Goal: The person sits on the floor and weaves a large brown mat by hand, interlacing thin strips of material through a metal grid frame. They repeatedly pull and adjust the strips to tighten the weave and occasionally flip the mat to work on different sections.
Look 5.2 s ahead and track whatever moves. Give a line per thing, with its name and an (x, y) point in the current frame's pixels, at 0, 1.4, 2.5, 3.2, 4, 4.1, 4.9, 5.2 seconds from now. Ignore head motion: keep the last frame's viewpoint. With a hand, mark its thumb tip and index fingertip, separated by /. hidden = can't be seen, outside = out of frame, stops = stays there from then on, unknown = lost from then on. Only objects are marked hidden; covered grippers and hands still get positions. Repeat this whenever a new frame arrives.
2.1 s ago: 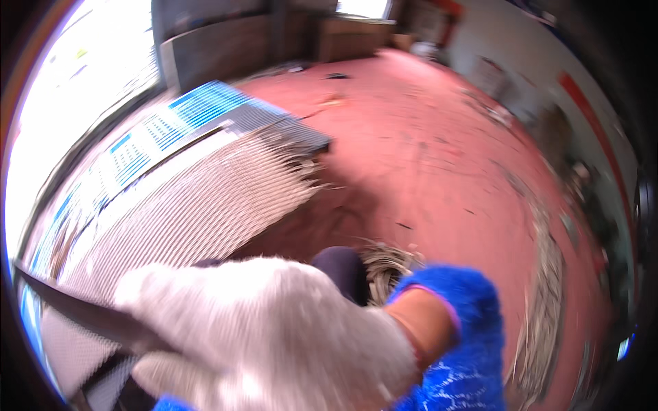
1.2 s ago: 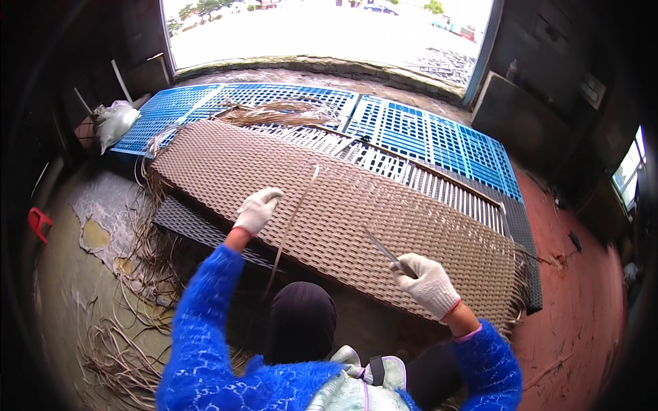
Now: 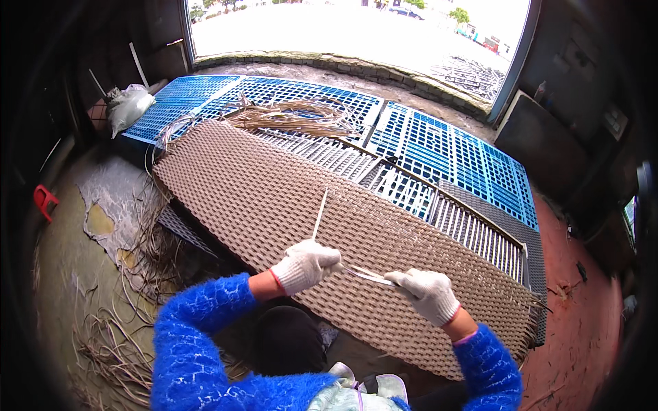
metal weaving knife: (375, 277) (364, 237) (355, 219) hidden hidden hidden (370, 227) (381, 232)
thin brown weaving strip: (322, 214) (265, 203) (235, 174) (240, 159) (252, 154) (252, 154) (265, 153) (281, 157)
left hand: (344, 268)/(330, 266) (314, 228)/(313, 227) (320, 201)/(314, 199) (314, 198)/(310, 195) (322, 197)/(317, 194) (321, 198)/(316, 195) (350, 214)/(351, 215) (375, 215)/(375, 213)
right hand: (397, 289)/(391, 278) (364, 250)/(365, 254) (368, 223)/(370, 223) (351, 222)/(355, 223) (356, 222)/(358, 223) (357, 222)/(359, 223) (380, 239)/(382, 229) (394, 240)/(394, 233)

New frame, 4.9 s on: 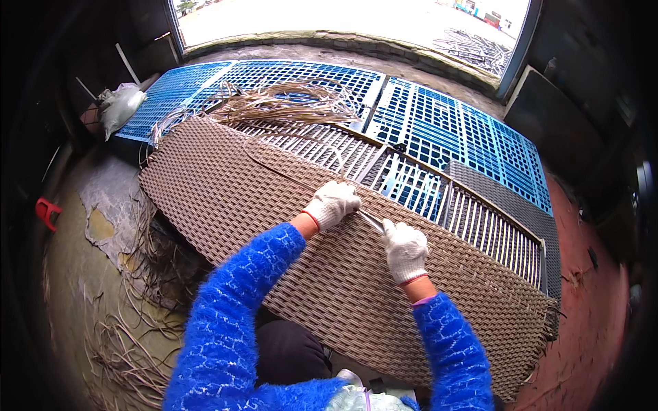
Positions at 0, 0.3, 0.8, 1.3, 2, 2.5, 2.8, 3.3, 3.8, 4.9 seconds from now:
metal weaving knife: (374, 222) (387, 227) (374, 223) (371, 223) (383, 229) (402, 237) (398, 234) (392, 234) hidden hidden
thin brown weaving strip: (248, 144) (265, 147) (251, 149) (259, 150) (265, 152) (265, 234) (271, 201) (225, 203) stops
left hand: (351, 206)/(352, 207) (379, 208)/(380, 206) (348, 204)/(344, 200) (346, 202)/(342, 200) (354, 210)/(352, 207) (388, 215)/(388, 216) (382, 216)/(380, 214) (366, 213)/(363, 212) stops
right hand: (386, 235)/(388, 224) (402, 236)/(402, 227) (387, 231)/(389, 230) (382, 229)/(384, 229) (392, 234)/(395, 230) (417, 247)/(417, 237) (416, 242)/(414, 234) (405, 241)/(407, 241) (397, 240)/(399, 241) (400, 238)/(400, 236)

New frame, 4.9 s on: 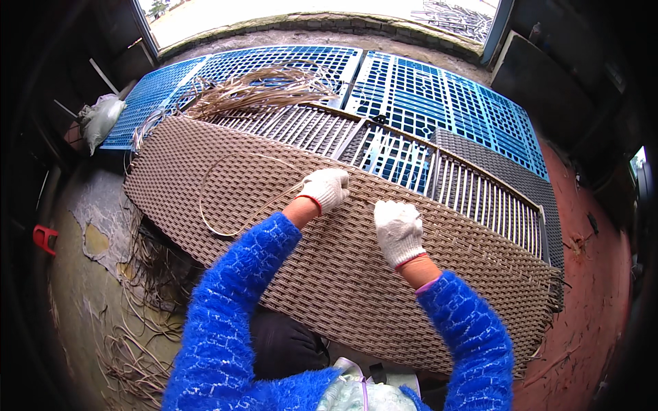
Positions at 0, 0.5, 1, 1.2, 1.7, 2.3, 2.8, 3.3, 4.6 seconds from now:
metal weaving knife: hidden (388, 216) (406, 219) (403, 218) (397, 218) (405, 221) (412, 224) (427, 233) (417, 226)
thin brown weaving strip: (200, 200) (202, 202) (207, 205) (211, 202) (212, 201) (212, 200) (211, 204) (212, 201) (221, 199)
left hand: (347, 192)/(342, 190) (368, 199)/(367, 197) (405, 201)/(404, 198) (403, 209)/(402, 206) (369, 198)/(361, 199) (372, 199)/(366, 199) (380, 203)/(376, 202) (398, 211)/(398, 209) (389, 207)/(386, 206)
right hand: (384, 213)/(384, 211) (402, 229)/(403, 216) (428, 228)/(423, 218) (420, 228)/(416, 217) (413, 225)/(412, 219) (406, 222)/(405, 221) (417, 232)/(421, 225) (439, 244)/(441, 233) (430, 233)/(430, 226)

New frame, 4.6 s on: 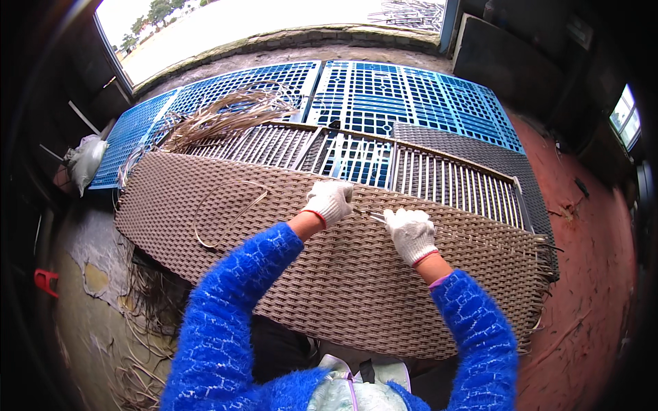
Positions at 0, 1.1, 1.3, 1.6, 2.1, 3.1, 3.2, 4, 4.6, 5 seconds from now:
metal weaving knife: (378, 218) (381, 219) (389, 221) (393, 223) (405, 223) (398, 223) (399, 224) (406, 225) (402, 224) (399, 223)
left hand: (349, 204)/(345, 204) (350, 206)/(343, 204) (363, 209)/(358, 209) (371, 213)/(373, 212) (400, 206)/(397, 207) (371, 210)/(367, 210) (371, 210)/(367, 210) (380, 215)/(374, 212) (375, 212)/(368, 209) (376, 211)/(368, 208)
right hand: (392, 222)/(392, 215) (387, 224)/(392, 220) (396, 226)/(402, 221) (401, 230)/(406, 222) (420, 224)/(418, 220) (406, 232)/(410, 222) (406, 231)/(410, 222) (413, 232)/(416, 223) (409, 223)/(406, 217) (407, 226)/(409, 222)

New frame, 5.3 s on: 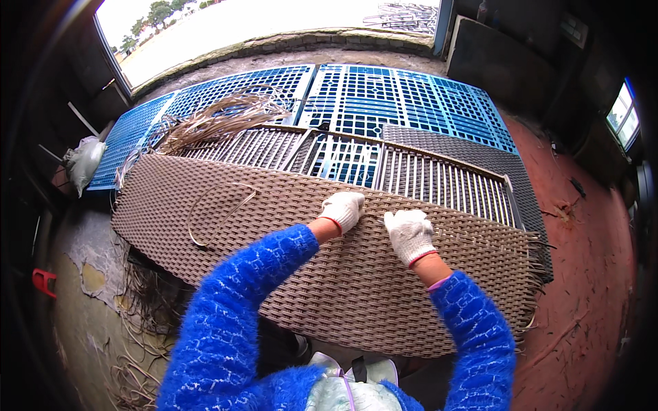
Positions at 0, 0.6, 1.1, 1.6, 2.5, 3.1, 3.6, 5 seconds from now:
metal weaving knife: (391, 223) (401, 224) (386, 209) (387, 203) (593, 257) (403, 219) (395, 213) (400, 202)
large brown woven mat: (323, 255) (323, 255) (323, 255) (323, 255) (323, 255) (323, 255) (292, 244) (277, 254)
thin brown weaving strip: (190, 218) (187, 221) (185, 223) (230, 198) (458, 230) (420, 256) stops
left hand: (364, 211)/(357, 209) (379, 220)/(380, 217) (351, 212)/(352, 212) (266, 195)/(252, 173) (254, 199)/(261, 179) (190, 279)/(180, 277) (194, 277)/(208, 277) (219, 237)/(208, 223)
right hand: (393, 224)/(394, 222) (412, 231)/(411, 221) (384, 219)/(397, 226) (379, 208)/(381, 213) (580, 232)/(573, 238) (411, 224)/(413, 221) (407, 220)/(410, 214) (391, 209)/(392, 222)

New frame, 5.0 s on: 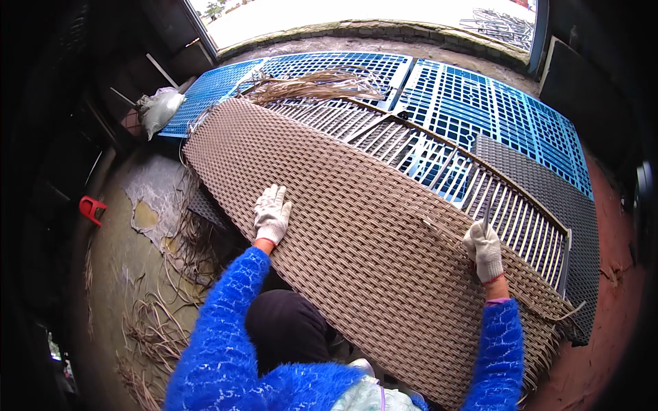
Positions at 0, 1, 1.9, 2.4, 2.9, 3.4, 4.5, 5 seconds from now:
metal weaving knife: (486, 216) (515, 266) (513, 263) (508, 262) (502, 273) (486, 266) (444, 230) (440, 227)
large brown woven mat: (347, 236) (352, 227) (360, 230) (368, 236) (385, 247) stops
thin brown weaving strip: (509, 286) (509, 286) (509, 286) (509, 286) (502, 262) (434, 263) (345, 161) (329, 156)
left hand: (290, 204)/(282, 188) (319, 171)/(316, 158) (341, 161)/(346, 159) (334, 171)/(344, 163) (477, 249)/(475, 251) (419, 205)/(426, 210) (420, 206)/(421, 204) (418, 206)/(418, 205)
right hand: (476, 221)/(473, 235) (506, 268)/(511, 281) (505, 269)/(508, 281) (501, 268)/(505, 278) (517, 288)/(517, 295) (481, 279)/(483, 284) (458, 239)/(457, 232) (447, 235)/(448, 236)

